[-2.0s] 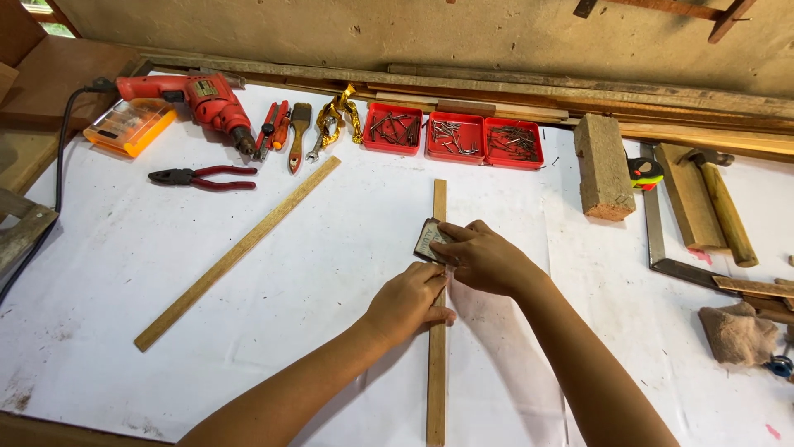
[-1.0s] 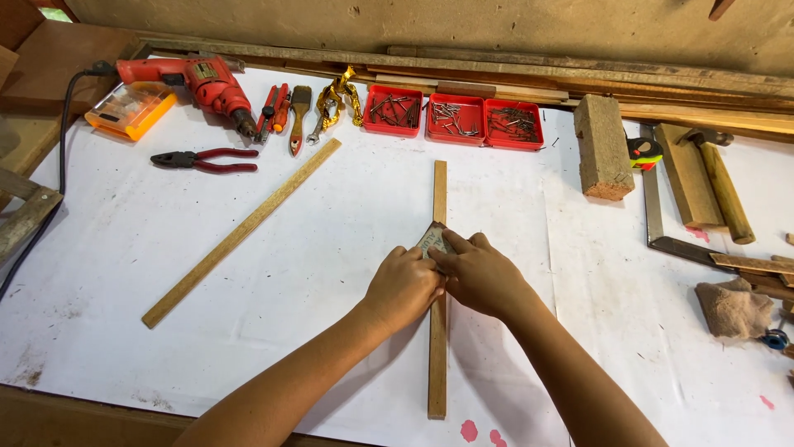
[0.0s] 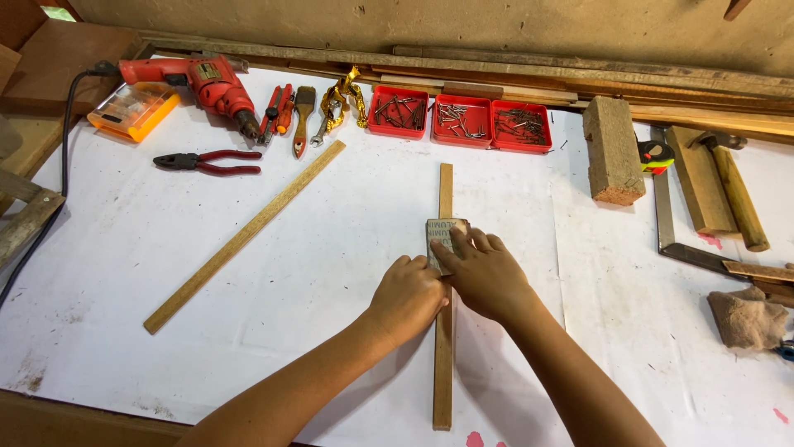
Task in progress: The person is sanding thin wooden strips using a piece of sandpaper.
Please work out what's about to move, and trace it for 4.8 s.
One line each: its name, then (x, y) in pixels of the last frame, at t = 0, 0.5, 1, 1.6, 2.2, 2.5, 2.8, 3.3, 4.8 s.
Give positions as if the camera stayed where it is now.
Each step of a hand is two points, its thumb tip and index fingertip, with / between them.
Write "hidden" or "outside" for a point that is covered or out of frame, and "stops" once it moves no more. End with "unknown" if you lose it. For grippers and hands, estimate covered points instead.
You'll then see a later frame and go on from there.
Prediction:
thin wooden strip: (444, 293) (446, 296) (445, 293) (446, 288) (447, 291) (446, 294) (445, 305) (446, 312) (450, 314)
folded piece of sandpaper: (448, 243) (449, 227) (449, 212) (449, 265) (452, 265) (451, 250) (449, 238) (454, 249) (457, 240)
left hand: (447, 301)/(433, 302) (449, 305)/(443, 292) (445, 315)/(435, 303) (447, 315)/(432, 269) (448, 323)/(434, 233) (443, 324)/(435, 241) (441, 329)/(435, 240) (429, 292)/(445, 243) (448, 343)/(445, 232)
right hand: (451, 275)/(437, 239) (452, 251)/(440, 225) (437, 235)/(439, 208) (450, 294)/(436, 262) (451, 296)/(438, 260) (448, 278)/(440, 245) (446, 264)/(441, 238) (445, 280)/(447, 253) (455, 271)/(445, 242)

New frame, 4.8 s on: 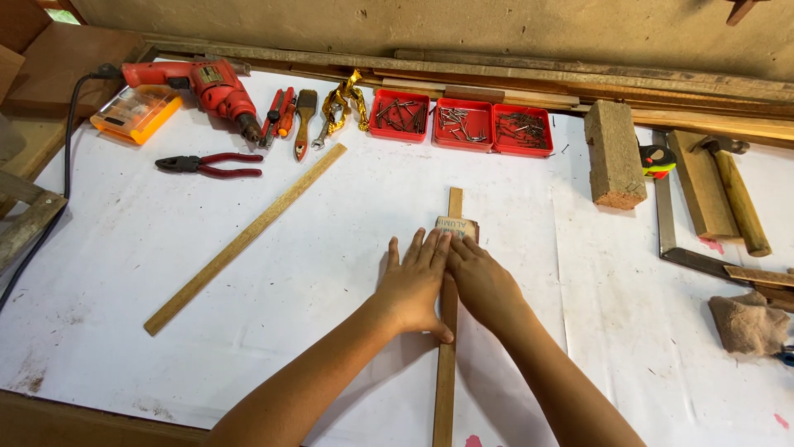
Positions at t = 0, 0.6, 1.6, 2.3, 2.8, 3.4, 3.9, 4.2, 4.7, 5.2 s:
thin wooden strip: (448, 318) (451, 323) (451, 325) (447, 321) (445, 308) (446, 324) (451, 324) (454, 324) (474, 319) (513, 298)
folded piece of sandpaper: (457, 242) (457, 241) (460, 245) (455, 234) (455, 206) (457, 265) (455, 272) (456, 273) (468, 271) (475, 267)
left hand: (446, 346)/(443, 234) (447, 346)/(439, 242) (449, 348)/(438, 242) (443, 353)/(443, 238) (438, 355)/(446, 240) (446, 340)/(429, 268) (453, 337)/(430, 270) (429, 267)/(429, 260) (451, 241)/(463, 224) (448, 240)/(446, 230)
right hand: (454, 273)/(444, 244) (463, 268)/(448, 240) (447, 275)/(447, 242) (455, 261)/(447, 240) (454, 232)/(445, 206) (467, 295)/(445, 267) (441, 307)/(448, 280) (437, 304)/(456, 270) (462, 308)/(469, 276) (476, 309)/(475, 272)

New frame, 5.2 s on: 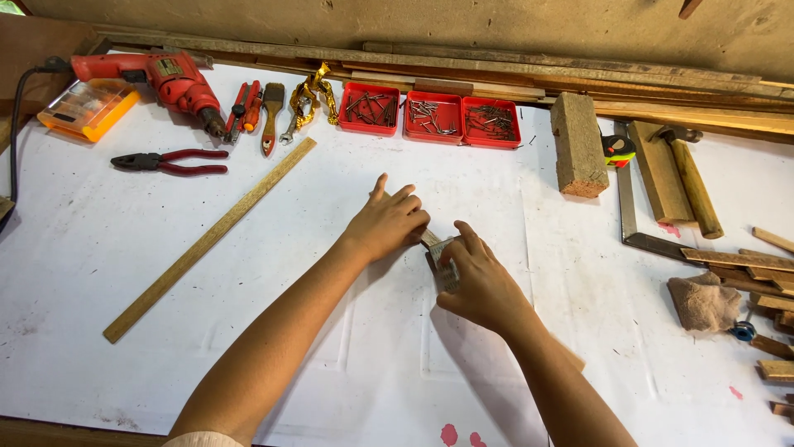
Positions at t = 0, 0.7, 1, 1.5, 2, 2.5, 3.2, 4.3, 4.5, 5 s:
thin wooden strip: (484, 287) (440, 257) (439, 257) (441, 250) (436, 250) (439, 247) stops
folded piece of sandpaper: (447, 258) (445, 257) (448, 256) (461, 247) (497, 244) (489, 242) (509, 247) (521, 246) (516, 249) (497, 244)
left hand: (421, 233)/(418, 223) (413, 274)/(407, 257) (418, 262)/(412, 261) (422, 255)/(424, 253) (424, 259)/(421, 251) (422, 253)/(422, 249) (418, 248)/(427, 242) (462, 260)/(478, 239) (457, 260)/(474, 239) (449, 257)/(457, 254)
right hand: (449, 299)/(446, 263) (439, 289)/(440, 255) (438, 282)/(436, 258) (449, 265)/(452, 252) (496, 266)/(488, 245) (491, 257)/(480, 248) (509, 260)/(503, 258) (512, 261)/(509, 255) (519, 266)/(509, 250) (498, 262)/(489, 241)

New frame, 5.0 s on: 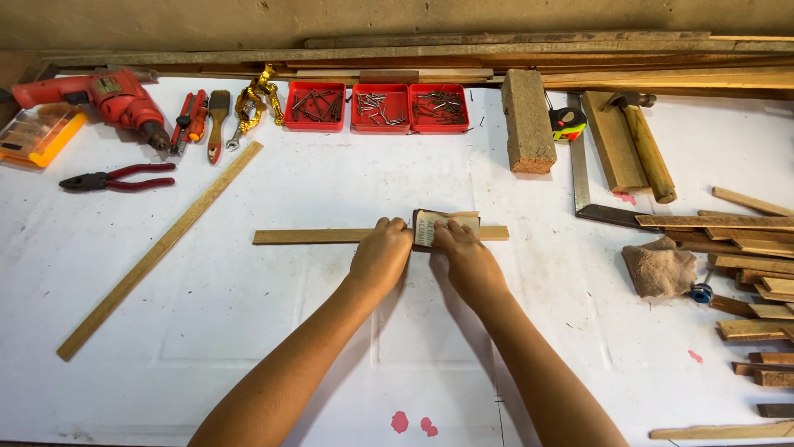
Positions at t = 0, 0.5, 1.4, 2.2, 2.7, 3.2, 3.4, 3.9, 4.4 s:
thin wooden strip: (381, 235) (380, 235) (386, 234) (384, 231) (388, 229) (387, 226) (391, 229) (378, 225) (364, 228)
folded piece of sandpaper: (445, 230) (459, 230) (415, 230) (384, 229) (377, 223) (387, 223) (359, 222) (350, 223) (289, 223)
left hand: (397, 248)/(405, 244) (389, 246)/(394, 249) (368, 247)/(377, 247) (334, 239)/(338, 241) (320, 232)/(331, 225) (299, 231)/(312, 227) (298, 229)/(310, 230) (263, 225)/(280, 219) (256, 225)/(262, 203)
right hand: (448, 248)/(438, 227) (470, 250)/(452, 227) (409, 249)/(400, 237) (381, 245)/(369, 236) (380, 241)/(364, 229) (399, 237)/(375, 229) (359, 240)/(346, 228) (359, 239)/(337, 230) (302, 242)/(274, 228)

